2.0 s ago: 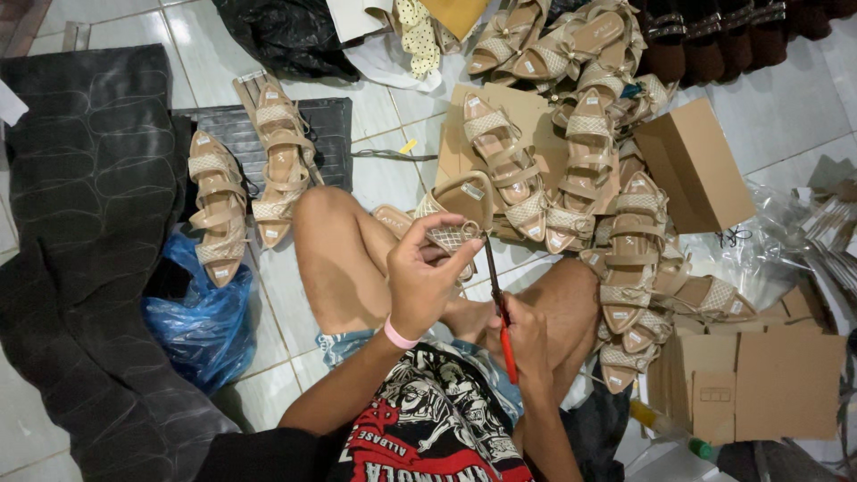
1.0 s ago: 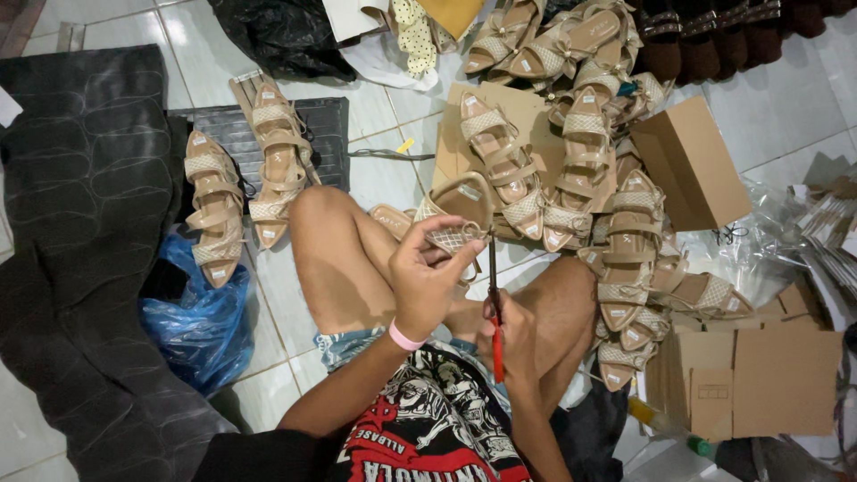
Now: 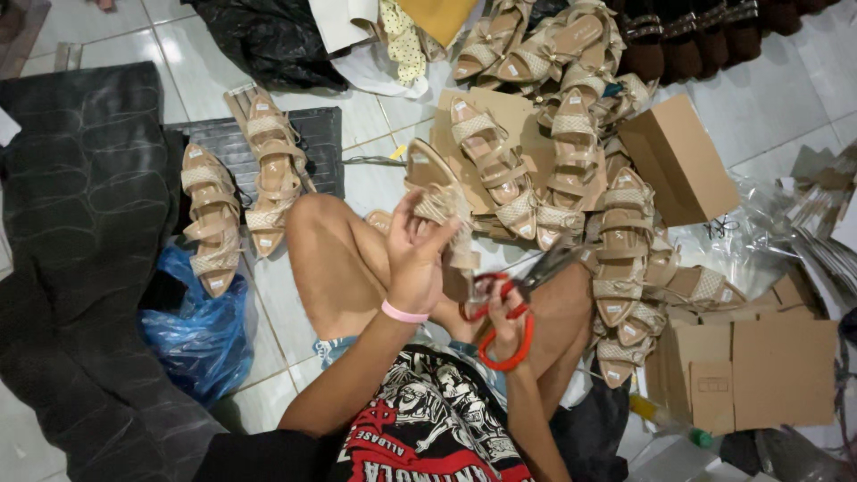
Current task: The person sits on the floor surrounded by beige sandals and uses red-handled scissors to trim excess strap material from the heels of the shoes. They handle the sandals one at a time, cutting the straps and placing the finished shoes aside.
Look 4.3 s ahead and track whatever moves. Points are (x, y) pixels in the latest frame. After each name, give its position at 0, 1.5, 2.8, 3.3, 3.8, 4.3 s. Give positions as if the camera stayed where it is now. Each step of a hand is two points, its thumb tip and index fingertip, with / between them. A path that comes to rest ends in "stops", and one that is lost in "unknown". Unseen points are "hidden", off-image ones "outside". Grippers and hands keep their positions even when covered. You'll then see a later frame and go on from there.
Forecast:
red-handled scissors: (520, 295) (502, 310) (508, 315) (564, 341) (503, 299) (503, 296)
beige woven-strap sandal: (441, 204) (448, 235) (457, 236) (529, 186) (538, 187) (538, 187)
beige woven-strap sandal: (383, 224) (383, 224) (383, 224) (383, 224) (425, 240) (451, 232)
left hand: (450, 225)/(424, 196) (469, 240)/(464, 219) (475, 249)/(471, 229) (539, 190)/(548, 168) (458, 231)/(411, 201) (442, 227)/(442, 224)
right hand: (497, 299)/(491, 294) (502, 314)/(495, 316) (499, 322)/(500, 329) (584, 350)/(538, 350) (504, 296)/(487, 312) (497, 300)/(490, 316)

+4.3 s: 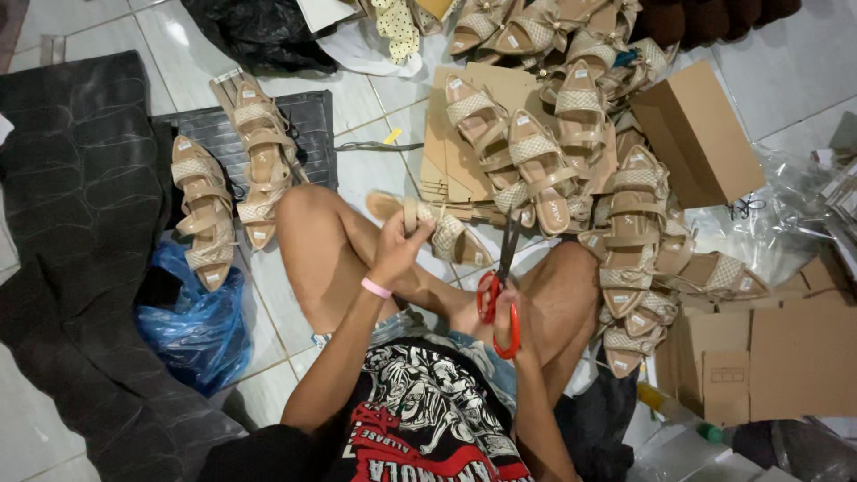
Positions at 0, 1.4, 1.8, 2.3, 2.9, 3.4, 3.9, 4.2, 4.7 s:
red-handled scissors: (502, 287) (400, 262) (412, 279) (432, 289) (428, 285) (420, 287) (424, 290) (420, 289) (408, 287)
beige woven-strap sandal: (431, 229) (346, 312) (341, 332) (352, 337) (347, 336) (352, 337) (353, 337) (353, 341) (346, 341)
left hand: (434, 217)/(434, 214) (362, 322)/(366, 314) (337, 300)/(334, 296) (358, 307)/(357, 308) (358, 312)/(351, 304) (368, 329)/(353, 308) (367, 330)/(361, 307) (362, 331)/(361, 306) (358, 295)/(357, 293)
right hand: (494, 292)/(488, 306) (381, 282)/(392, 277) (394, 300)/(403, 293) (407, 307)/(416, 300) (410, 289)/(411, 295) (396, 311)/(411, 302) (399, 316)/(413, 307) (397, 318)/(409, 307) (390, 309)/(403, 302)

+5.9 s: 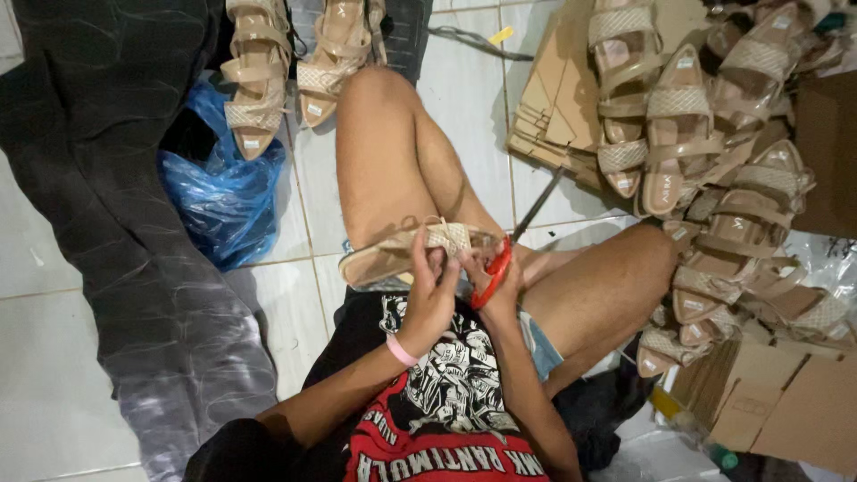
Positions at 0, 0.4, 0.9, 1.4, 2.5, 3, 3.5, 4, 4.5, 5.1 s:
red-handled scissors: (510, 245) (522, 253) (512, 278) (515, 279) (519, 283) (517, 283) (528, 295) stops
beige woven-strap sandal: (420, 252) (432, 210) (441, 187) (445, 182) (459, 185) (465, 199) (481, 198) (477, 196) stops
left hand: (457, 262)/(427, 226) (476, 225)/(469, 198) (493, 211)/(494, 198) (496, 208)/(495, 200) (513, 218)/(507, 215) (511, 219)/(509, 214) (524, 218)/(489, 175) (527, 220)/(526, 195) (527, 221)/(530, 193) (528, 225)/(531, 200)
right hand: (464, 255)/(481, 247) (495, 264)/(501, 263) (508, 288)/(498, 286) (511, 295)/(500, 292) (513, 290)/(507, 290) (508, 283)/(500, 302) (538, 317)/(505, 300) (528, 310)/(506, 298) (524, 299)/(510, 300) (522, 302)/(515, 309)

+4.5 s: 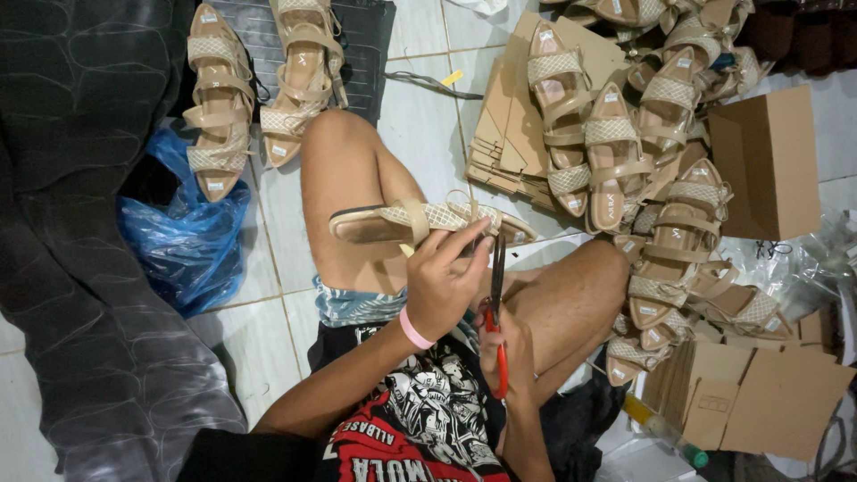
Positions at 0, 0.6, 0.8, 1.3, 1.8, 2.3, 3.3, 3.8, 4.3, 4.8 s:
red-handled scissors: (495, 315) (497, 315) (499, 315) (500, 317) (500, 315) (521, 310) (539, 289) (537, 295) (544, 306) (552, 310)
beige woven-strap sandal: (431, 224) (433, 224) (432, 221) (432, 219) (431, 220) (431, 216) (504, 188) (503, 201) (509, 200) (518, 200)
left hand: (485, 243)/(485, 217) (487, 246)/(487, 224) (486, 247)/(487, 225) (484, 246)/(485, 225) (484, 248)/(486, 225) (483, 248)/(457, 221) (538, 226)/(540, 201) (533, 215)/(534, 210) (548, 221)/(547, 221) (567, 224)/(563, 222)
right hand: (491, 317)/(479, 320) (490, 321)/(484, 329) (499, 325)/(486, 335) (495, 324)/(490, 332) (492, 320)/(490, 335) (543, 344)/(497, 327) (537, 294)/(524, 298) (534, 300)/(523, 302) (538, 323)/(532, 315) (547, 322)/(539, 317)

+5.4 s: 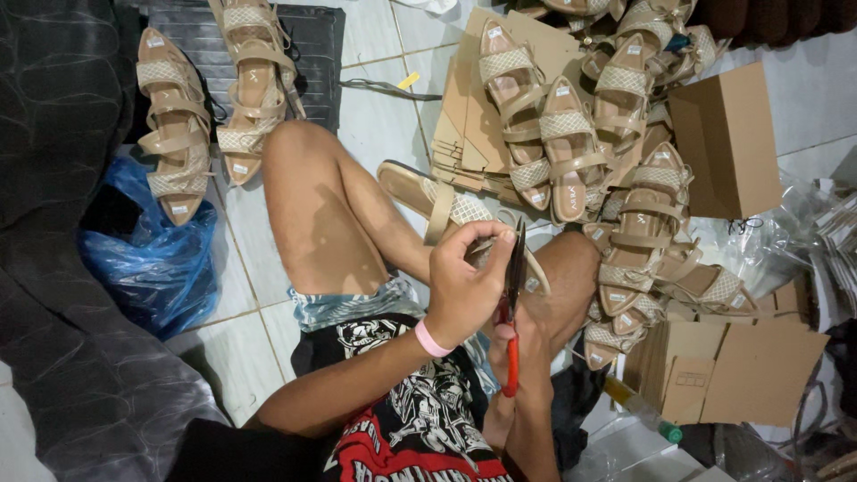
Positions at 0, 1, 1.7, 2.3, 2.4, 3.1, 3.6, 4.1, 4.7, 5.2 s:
red-handled scissors: (510, 308) (514, 316) (518, 317) (590, 277) (588, 268) (596, 248) (579, 262) (544, 277) (509, 251) (500, 248)
beige woven-strap sandal: (458, 214) (462, 219) (472, 230) (482, 220) (482, 219) (511, 229) (492, 242) (470, 211) (468, 174) (446, 137)
left hand: (509, 235)/(508, 236) (520, 242)/(516, 240) (523, 249)/(522, 245) (512, 244)/(487, 191) (512, 243)/(489, 193) (484, 238)/(486, 215) (464, 193)/(456, 168) (490, 217)/(461, 183) (492, 176)/(493, 138) (478, 174)/(482, 156)
right hand: (501, 314)/(498, 313) (495, 324)/(499, 318) (501, 322)/(501, 327) (553, 268)/(558, 270) (550, 257)/(556, 264) (563, 231)/(568, 245) (547, 244)/(556, 257) (525, 248)/(525, 262) (480, 227)/(486, 226) (502, 254)/(484, 260)

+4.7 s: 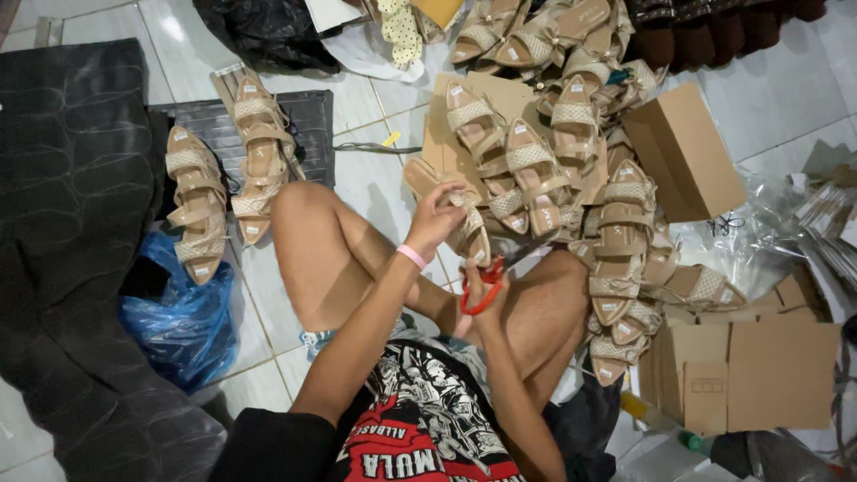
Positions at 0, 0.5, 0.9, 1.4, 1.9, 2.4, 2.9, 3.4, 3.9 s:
red-handled scissors: (498, 274) (489, 272) (483, 272) (485, 278) (495, 284) (504, 290) (504, 294) (502, 292) (563, 291)
beige woven-strap sandal: (450, 210) (422, 180) (424, 190) (417, 193) (421, 213) (414, 209) (416, 211) (426, 218) (445, 231)
left hand: (470, 209)/(468, 177) (453, 207)/(455, 192) (450, 216)/(454, 202) (466, 217)/(464, 215) (470, 227)/(470, 223) (473, 228)/(472, 229) (472, 230)/(471, 231) (473, 232)/(471, 229) (470, 236)/(458, 204)
right hand: (469, 256)/(475, 255) (491, 277)/(476, 285) (476, 287)/(472, 291) (481, 284)/(476, 288) (481, 293)/(479, 296) (510, 293)/(490, 289) (531, 296)/(510, 292) (495, 308)/(494, 304) (526, 285)/(529, 271)

